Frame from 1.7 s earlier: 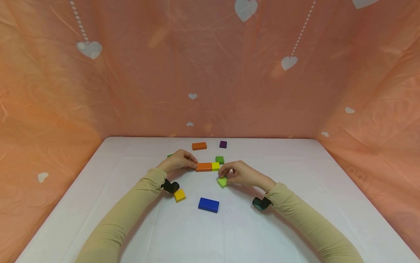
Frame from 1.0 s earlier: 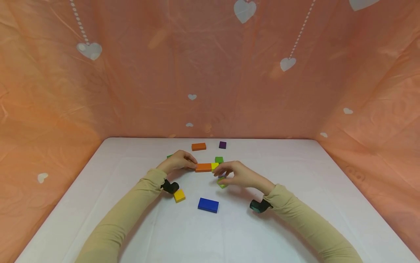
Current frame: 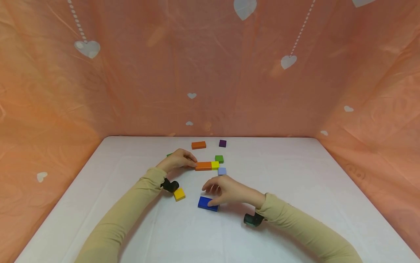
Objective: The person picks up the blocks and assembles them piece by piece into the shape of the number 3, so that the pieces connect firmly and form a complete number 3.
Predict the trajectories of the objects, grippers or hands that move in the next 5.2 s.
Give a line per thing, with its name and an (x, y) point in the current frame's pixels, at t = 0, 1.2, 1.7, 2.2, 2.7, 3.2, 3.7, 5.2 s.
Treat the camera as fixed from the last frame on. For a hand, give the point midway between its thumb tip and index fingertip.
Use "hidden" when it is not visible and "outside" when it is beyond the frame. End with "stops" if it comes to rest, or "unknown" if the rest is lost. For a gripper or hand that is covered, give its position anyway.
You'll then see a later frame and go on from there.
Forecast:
blue rectangular block: (208, 204) (209, 203) (210, 194) (210, 190) stops
right hand: (203, 199) (201, 204) (203, 194) (203, 190) (203, 189) (206, 187) stops

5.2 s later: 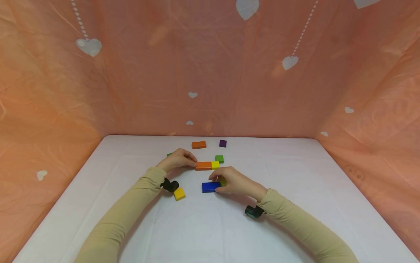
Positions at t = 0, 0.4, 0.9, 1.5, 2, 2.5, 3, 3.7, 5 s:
golden yellow square block: (179, 194) (179, 194) (179, 194) (179, 194) (179, 194) (179, 194) (179, 194) (179, 194) (187, 190)
left hand: (194, 165) (194, 164) (194, 164) (192, 161) (180, 160) (175, 181) (175, 190) (177, 194) (185, 191)

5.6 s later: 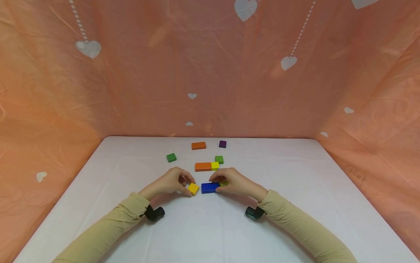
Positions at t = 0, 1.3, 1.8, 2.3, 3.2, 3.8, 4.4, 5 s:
right hand: (210, 186) (210, 187) (210, 187) (210, 181) (221, 154) (226, 139) (225, 140) (223, 142)

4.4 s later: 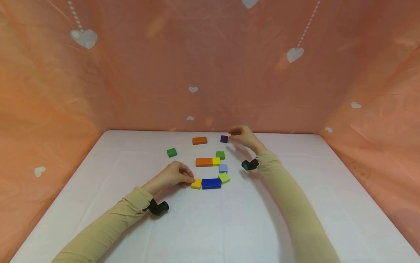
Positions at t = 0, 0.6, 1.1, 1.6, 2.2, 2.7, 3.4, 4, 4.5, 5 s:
dark purple square block: (224, 139) (224, 139) (224, 139) (223, 139) (221, 141) (219, 145) stops
right hand: (226, 135) (225, 137) (222, 138) (221, 140) (218, 140) (216, 145) stops

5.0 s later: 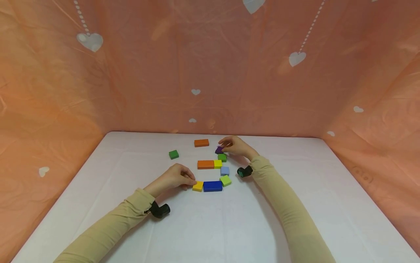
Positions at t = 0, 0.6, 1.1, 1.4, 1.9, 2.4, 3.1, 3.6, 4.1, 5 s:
orange rectangular block: (201, 142) (201, 142) (201, 142) (201, 143) (201, 143) (201, 144) (205, 145) (208, 146) stops
right hand: (218, 147) (214, 138) (202, 139) (197, 142) (196, 142) (198, 143) (201, 143) (203, 145) stops

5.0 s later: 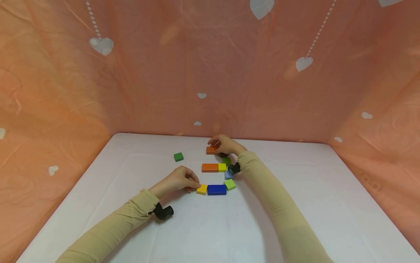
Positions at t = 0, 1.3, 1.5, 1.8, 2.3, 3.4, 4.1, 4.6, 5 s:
dark green square block: (178, 157) (178, 157) (178, 157) (178, 157) (178, 157) (178, 157) (179, 156) (189, 153) (196, 152)
left hand: (197, 185) (197, 184) (197, 184) (197, 184) (188, 172) (172, 155) (176, 157) (185, 154) (193, 152)

